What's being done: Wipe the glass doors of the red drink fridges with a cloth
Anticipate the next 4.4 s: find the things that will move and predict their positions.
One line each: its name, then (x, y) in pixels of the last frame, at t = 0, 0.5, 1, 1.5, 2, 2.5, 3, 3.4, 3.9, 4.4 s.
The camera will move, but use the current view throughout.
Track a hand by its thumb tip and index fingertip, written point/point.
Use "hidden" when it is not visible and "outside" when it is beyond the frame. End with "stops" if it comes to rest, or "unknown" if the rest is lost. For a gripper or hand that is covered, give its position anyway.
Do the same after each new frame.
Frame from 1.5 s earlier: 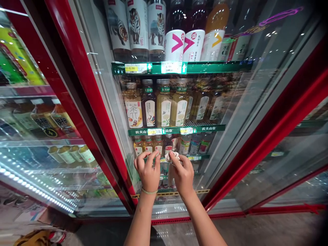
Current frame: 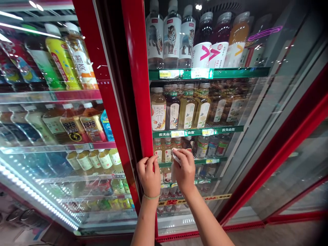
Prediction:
small white cloth: (175, 155) (167, 161) (162, 158) (165, 163) (159, 164) (162, 162) (161, 166) (161, 162) (163, 162) (160, 162)
right hand: (177, 158)/(173, 152) (168, 160)/(163, 153) (165, 159)/(161, 152) (166, 162)/(160, 155) (162, 163)/(157, 156) (164, 163)/(159, 157) (163, 165)/(158, 159) (163, 162)/(159, 157) (164, 161)/(158, 155) (163, 162)/(156, 156)

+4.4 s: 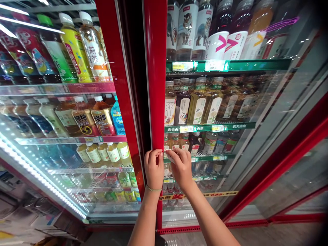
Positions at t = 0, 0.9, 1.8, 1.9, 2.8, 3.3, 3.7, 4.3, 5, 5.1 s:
small white cloth: (170, 156) (168, 158) (167, 159) (170, 157) (179, 157) (182, 159) (196, 153) (207, 152) (217, 149) (216, 152)
left hand: (159, 153)/(162, 151) (159, 154)/(162, 151) (159, 154)/(162, 152) (159, 154)/(162, 152) (163, 153)/(165, 152) (169, 155)/(170, 152) (179, 154)/(182, 148) (189, 151)/(190, 148) (200, 149)/(201, 147) (203, 149)/(203, 147)
right hand: (173, 156)/(166, 150) (172, 157)/(166, 150) (170, 158)/(164, 153) (171, 157)/(166, 151) (180, 156)/(175, 150) (184, 157)/(179, 152) (195, 154)/(191, 148) (206, 154)/(201, 147) (218, 151)/(215, 144) (219, 152)/(214, 145)

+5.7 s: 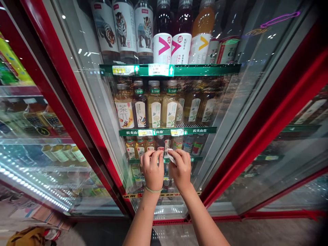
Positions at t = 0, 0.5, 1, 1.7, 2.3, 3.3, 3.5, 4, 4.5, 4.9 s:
small white cloth: (171, 156) (185, 157) (187, 157) (200, 157) (206, 157) (224, 159) (225, 156) (230, 157) (223, 161) (224, 162)
left hand: (160, 154)/(161, 151) (167, 154)/(169, 151) (175, 155)/(178, 152) (187, 154)/(188, 151) (198, 153)/(199, 150) (210, 153)/(212, 151) (211, 153)/(214, 151) (210, 154)/(213, 152) (210, 156)/(212, 154) (209, 157)/(211, 155)
right hand: (175, 158)/(170, 152) (186, 158)/(181, 151) (192, 158)/(186, 152) (204, 158)/(197, 152) (210, 159)/(205, 152) (224, 158)/(221, 153) (229, 157)/(226, 152) (230, 157)/(227, 152) (225, 160)/(223, 156) (226, 161)/(222, 156)

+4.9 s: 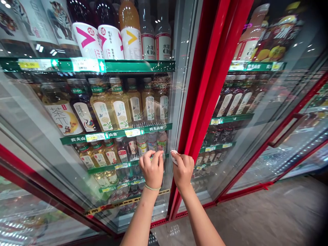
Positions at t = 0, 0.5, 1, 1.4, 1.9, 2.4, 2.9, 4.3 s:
small white cloth: (174, 157) (172, 153) (166, 157) (166, 155) (156, 158) (160, 155) (157, 159) (142, 158)
left hand: (160, 154)/(162, 152) (156, 156)/(156, 153) (150, 156)/(151, 153) (148, 156)/(149, 153) (145, 156)/(146, 154) (143, 156)/(145, 154) (141, 156)/(142, 154) (121, 159)/(122, 157)
right hand: (175, 155)/(172, 151) (173, 155)/(170, 150) (167, 156)/(163, 150) (167, 156)/(163, 149) (161, 159)/(155, 152) (162, 158)/(158, 151) (158, 159)/(153, 152) (144, 160)/(139, 153)

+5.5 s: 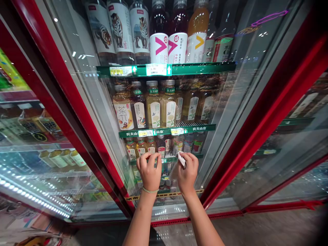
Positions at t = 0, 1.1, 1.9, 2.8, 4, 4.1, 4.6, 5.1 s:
small white cloth: (181, 159) (159, 160) (155, 162) (143, 164) (124, 163) (126, 165) (121, 162) (120, 168)
left hand: (158, 156)/(159, 154) (146, 157)/(147, 156) (140, 158)/(140, 157) (130, 159)/(131, 157) (115, 162)/(118, 160) (115, 162)/(117, 160) (111, 163)/(114, 161) (109, 164)/(112, 162)
right hand: (179, 159)/(178, 152) (161, 161)/(156, 155) (154, 161)/(151, 156) (145, 162)/(140, 158) (129, 163)/(123, 157) (128, 163)/(123, 158) (124, 163)/(118, 157) (123, 165)/(115, 160)

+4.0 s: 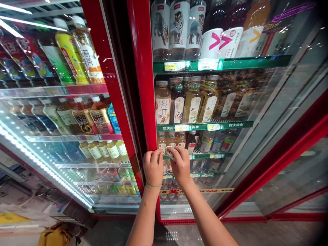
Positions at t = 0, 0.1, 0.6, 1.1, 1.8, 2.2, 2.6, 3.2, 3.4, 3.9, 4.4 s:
small white cloth: (171, 154) (172, 156) (167, 153) (166, 159) (166, 160) (166, 159) (163, 162) (168, 158) (178, 158) (164, 156) (160, 162)
left hand: (160, 153)/(162, 151) (159, 153)/(160, 152) (156, 153)/(158, 152) (154, 154)/(156, 153) (154, 155)/(155, 156) (154, 158)/(155, 157) (154, 159)/(156, 158) (156, 160)/(158, 156) (156, 159)/(158, 155) (154, 158)/(156, 157) (153, 157)/(156, 156)
right hand: (174, 154)/(169, 148) (173, 155)/(168, 149) (169, 155)/(165, 148) (167, 157)/(161, 150) (166, 158)/(162, 153) (167, 160)/(163, 155) (166, 162)/(162, 157) (171, 159)/(167, 154) (177, 160)/(174, 152) (167, 157)/(162, 151) (163, 160)/(158, 155)

